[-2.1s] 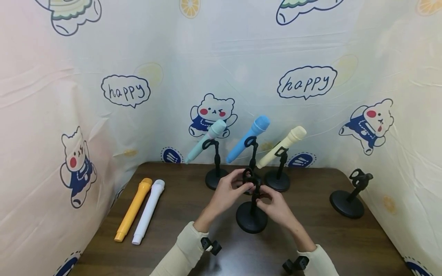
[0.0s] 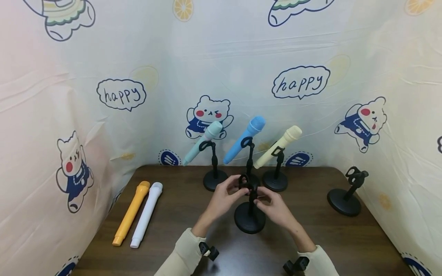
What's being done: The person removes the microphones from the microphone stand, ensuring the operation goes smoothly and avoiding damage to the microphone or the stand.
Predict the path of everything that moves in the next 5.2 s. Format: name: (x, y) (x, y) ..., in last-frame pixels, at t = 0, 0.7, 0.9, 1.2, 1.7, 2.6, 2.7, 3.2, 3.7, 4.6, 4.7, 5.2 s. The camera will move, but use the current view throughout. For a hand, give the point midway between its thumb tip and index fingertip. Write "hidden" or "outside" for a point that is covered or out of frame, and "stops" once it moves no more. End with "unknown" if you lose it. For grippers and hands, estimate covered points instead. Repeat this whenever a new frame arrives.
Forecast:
black microphone stand: (251, 210) (250, 210) (251, 210) (251, 210) (250, 210) (250, 210) (250, 210) (251, 210) (250, 210) (250, 210) (251, 210) (262, 208)
left hand: (241, 185) (240, 185) (240, 184) (240, 185) (240, 185) (240, 185) (240, 185) (240, 185) (239, 185) (240, 184) (241, 184) (250, 184)
right hand: (245, 196) (245, 197) (244, 198) (245, 195) (245, 197) (246, 196) (246, 196) (246, 197) (247, 198) (246, 197) (247, 196) (257, 194)

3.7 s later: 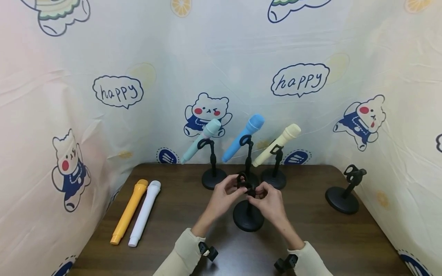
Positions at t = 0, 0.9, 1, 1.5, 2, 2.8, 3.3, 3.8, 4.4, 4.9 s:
black microphone stand: (249, 209) (249, 209) (250, 208) (261, 207) (271, 200) (292, 195) (303, 193) (308, 191) (313, 191) (316, 192)
left hand: (238, 183) (239, 182) (240, 183) (249, 183) (253, 180) (261, 166) (266, 155) (267, 149) (268, 147) (270, 146)
right hand: (245, 196) (245, 195) (246, 195) (256, 193) (270, 186) (294, 182) (305, 181) (311, 179) (315, 179) (320, 179)

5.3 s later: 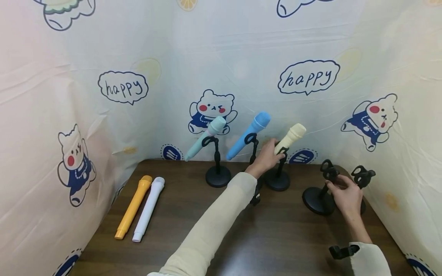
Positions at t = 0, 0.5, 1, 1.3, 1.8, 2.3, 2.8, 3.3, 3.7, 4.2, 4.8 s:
black microphone stand: (280, 172) (280, 173) (280, 176) (279, 178) (279, 181) (276, 185) (273, 190) (267, 196) (259, 200) (252, 203) (248, 206)
cream toy microphone: (285, 143) (285, 143) (286, 146) (287, 147) (288, 148) (285, 151) (280, 154) (273, 160) (262, 164) (253, 169) (249, 174)
left hand: (276, 147) (277, 148) (279, 150) (279, 149) (278, 150) (275, 154) (270, 157) (263, 164) (254, 167) (244, 173) (240, 178)
right hand: (326, 179) (326, 180) (326, 180) (327, 180) (328, 181) (318, 183) (302, 184) (283, 183) (262, 186) (243, 189) (241, 193)

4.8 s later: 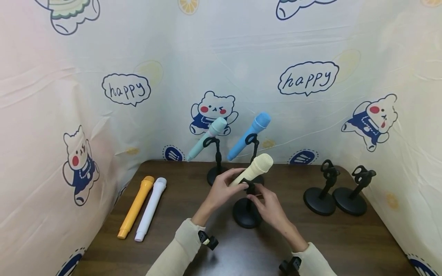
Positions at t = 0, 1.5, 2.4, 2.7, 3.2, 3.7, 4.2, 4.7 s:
cream toy microphone: (249, 173) (247, 175) (239, 179) stops
left hand: (241, 177) (244, 180) (237, 181) (235, 184) (236, 184) (231, 176) (230, 170) (233, 170)

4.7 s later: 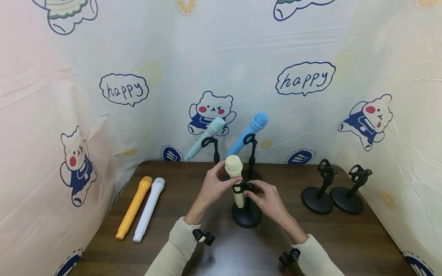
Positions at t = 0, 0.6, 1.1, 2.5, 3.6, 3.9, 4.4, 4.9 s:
cream toy microphone: (237, 180) (237, 180) (238, 180) (237, 176) (237, 171) (236, 170) (236, 168) (235, 162)
left hand: (231, 170) (232, 169) (233, 169) (232, 163) (232, 157) (231, 156) (230, 153) (230, 147)

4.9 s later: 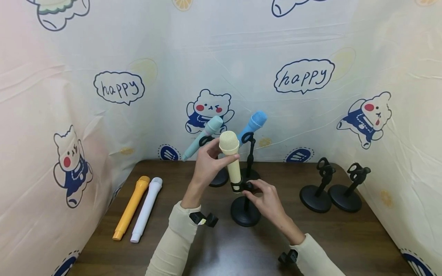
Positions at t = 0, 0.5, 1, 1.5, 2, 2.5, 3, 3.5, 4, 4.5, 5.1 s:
cream toy microphone: (233, 162) (232, 156) (229, 150) (218, 148) (206, 152) (194, 156) (185, 164) (177, 170) (171, 177) (167, 184) (167, 190)
left hand: (228, 147) (224, 138) (221, 130) (212, 127) (203, 130) (195, 137) (184, 144) (177, 151) (170, 160) (166, 166) (163, 175)

